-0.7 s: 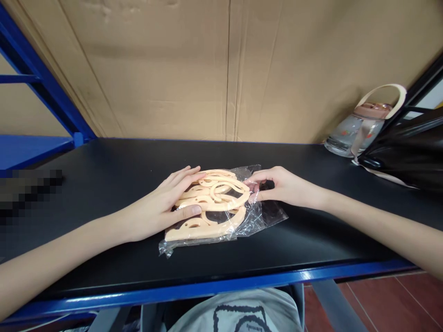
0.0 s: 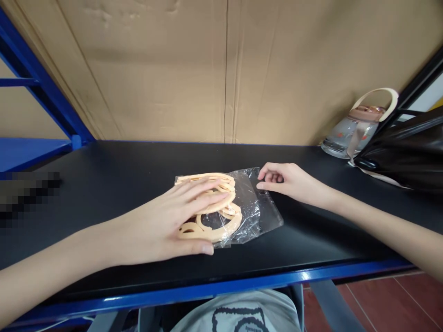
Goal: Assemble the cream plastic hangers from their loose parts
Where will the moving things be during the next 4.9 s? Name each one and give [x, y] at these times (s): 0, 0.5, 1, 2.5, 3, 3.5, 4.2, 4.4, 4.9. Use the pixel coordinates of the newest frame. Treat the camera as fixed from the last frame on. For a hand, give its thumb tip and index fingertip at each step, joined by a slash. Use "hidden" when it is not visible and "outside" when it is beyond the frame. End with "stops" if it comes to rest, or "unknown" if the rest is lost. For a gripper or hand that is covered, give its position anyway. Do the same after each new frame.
clear plastic bag: [225, 208] [219, 186] [212, 177] [233, 163] [226, 156] stops
bunch of folded cream hangers: [209, 205] [213, 168] [211, 169] [229, 154] [225, 156] [227, 153] stops
left hand: [214, 245]/[232, 195] [181, 215]/[218, 199] [193, 200]/[188, 206] [245, 168]/[243, 168] [213, 167]/[212, 152] [232, 205]/[229, 177] [226, 191]/[216, 170] [226, 191]/[218, 170] [227, 191]/[225, 174]
right hand: [257, 188]/[261, 185] [274, 183]/[260, 176] [253, 182]/[251, 186] [249, 162]/[244, 159] [241, 171]/[236, 155] [231, 218]/[224, 178] [235, 197]/[230, 174] stops

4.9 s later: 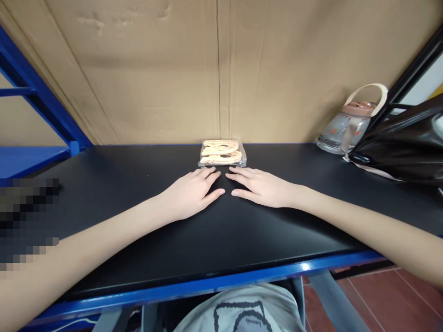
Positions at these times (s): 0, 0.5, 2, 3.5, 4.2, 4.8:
clear plastic bag: [223, 154] [218, 165] [229, 183] [234, 182] [166, 123] [225, 136]
bunch of folded cream hangers: [221, 152] [217, 164] [225, 183] [233, 180] [245, 168] [222, 169]
left hand: [224, 190]/[222, 174] [217, 172]/[218, 170] [211, 179]/[195, 180] [218, 171]/[224, 173] [144, 123]/[148, 123] [215, 163]/[218, 157]
right hand: [233, 194]/[227, 175] [244, 165]/[239, 169] [255, 165]/[246, 165] [245, 170]/[236, 154] [251, 162]/[245, 160] [261, 138]/[256, 145]

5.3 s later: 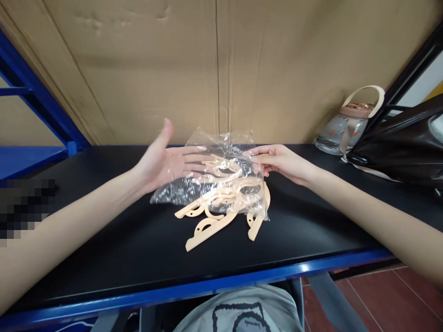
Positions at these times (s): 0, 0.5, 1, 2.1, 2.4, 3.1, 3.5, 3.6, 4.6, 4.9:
clear plastic bag: [213, 175] [211, 172] [215, 177] [305, 152] stops
cream plastic folding hanger: [211, 216] [211, 216] [211, 216] [211, 216] [256, 194] [247, 165] [260, 213] [256, 213] [265, 212] [282, 189]
cream plastic folding hanger: hidden hidden hidden [205, 177] [208, 172] [187, 174] [169, 175] stops
left hand: [187, 126]/[211, 150] [194, 146]/[207, 154] [191, 157]/[197, 149] [231, 226]/[245, 187] [211, 176]/[219, 167] [222, 168]/[224, 172] [215, 163]/[220, 171] [222, 167]/[224, 176] [220, 171]/[223, 182] [232, 183]/[236, 200]
right hand: [249, 161]/[242, 159] [248, 160]/[244, 165] [254, 154]/[246, 150] [266, 172]/[266, 170] [258, 184]/[257, 182] [256, 146]/[254, 141] [232, 180]/[237, 173] [227, 174]/[230, 170] [231, 177]/[227, 176] [239, 153]/[237, 161]

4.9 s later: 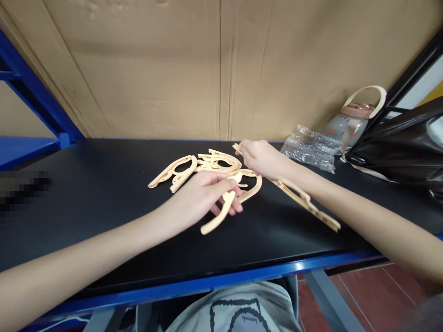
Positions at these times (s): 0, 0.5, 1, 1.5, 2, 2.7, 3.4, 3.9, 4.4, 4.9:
cream plastic folding hanger: [284, 187] [236, 173] [220, 184] [224, 183] [216, 185] [230, 182] [213, 171] [220, 156] [222, 148] [258, 187]
cream plastic hanger arm: hidden hidden hidden hidden [259, 200] [226, 193] stops
left hand: [235, 179]/[238, 197] [241, 167]/[248, 184] [228, 184]/[223, 192] [232, 185]/[216, 192] [231, 167]/[223, 180] [225, 167]/[230, 172] [218, 158]/[217, 174] [216, 152]/[212, 164] [217, 155]/[215, 165] [232, 180]/[239, 187]
right hand: [241, 150]/[239, 158] [260, 128]/[254, 125] [230, 176]/[224, 176] [240, 180]/[237, 189] [227, 175]/[228, 180] [226, 167]/[222, 148] [231, 160]/[225, 164] [231, 159]/[230, 147] [255, 117]/[251, 135] [230, 172]/[232, 165]

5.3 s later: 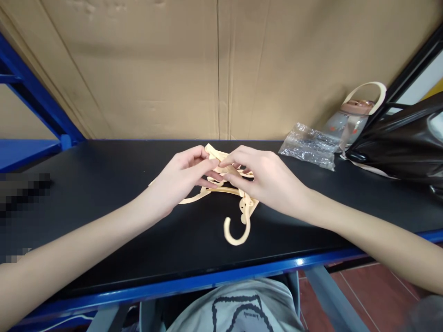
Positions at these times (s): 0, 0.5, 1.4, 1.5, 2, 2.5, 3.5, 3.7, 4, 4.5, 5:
cream plastic folding hanger: [242, 198] [256, 197] [252, 198] [251, 198] [283, 201] [226, 170] [224, 188] [222, 189] [201, 195] hidden hidden
cream plastic folding hanger: [247, 201] [247, 201] [247, 201] [247, 201] [247, 201] [247, 201] [247, 201] [247, 201] [247, 201] [247, 189] [253, 190]
cream plastic hanger arm: hidden hidden hidden hidden hidden hidden hidden [256, 180] [244, 194] [225, 230] [204, 220]
left hand: [225, 161]/[221, 168] [227, 167]/[224, 184] [226, 165]/[222, 181] [223, 167]/[222, 183] [241, 191]/[228, 208] [226, 159]/[232, 183] [234, 168]/[223, 188] [232, 179]/[215, 198] [217, 169]/[210, 165] [218, 191]/[219, 194] [205, 184]/[214, 191]
right hand: [226, 174]/[225, 172] [237, 167]/[230, 167] [242, 171]/[232, 173] [241, 176]/[232, 175] [252, 158]/[247, 162] [259, 123]/[259, 118] [240, 172]/[232, 178] [238, 155]/[242, 174] [233, 173]/[226, 169] [232, 170]/[231, 171] [256, 176]/[245, 170]

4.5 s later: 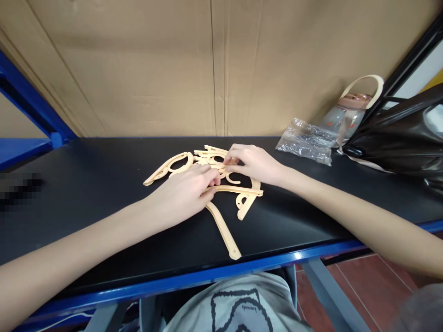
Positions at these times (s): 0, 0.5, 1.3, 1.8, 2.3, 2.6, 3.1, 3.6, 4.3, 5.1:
cream plastic folding hanger: [244, 184] [250, 186] [251, 184] [262, 201] [253, 209] [264, 181] [228, 165] [216, 174] [205, 184] [236, 157]
cream plastic hanger arm: [221, 226] [200, 217] [196, 224] stops
left hand: [215, 187]/[215, 190] [201, 181]/[211, 188] [213, 166]/[210, 170] [223, 165]/[219, 176] [220, 166]/[224, 178] [226, 166]/[223, 182] [233, 166]/[236, 173] [224, 171]/[215, 179] [224, 169]/[216, 177] [208, 148]/[210, 153]
right hand: [229, 167]/[228, 167] [252, 172]/[242, 166] [237, 165]/[227, 159] [226, 163]/[226, 165] unknown

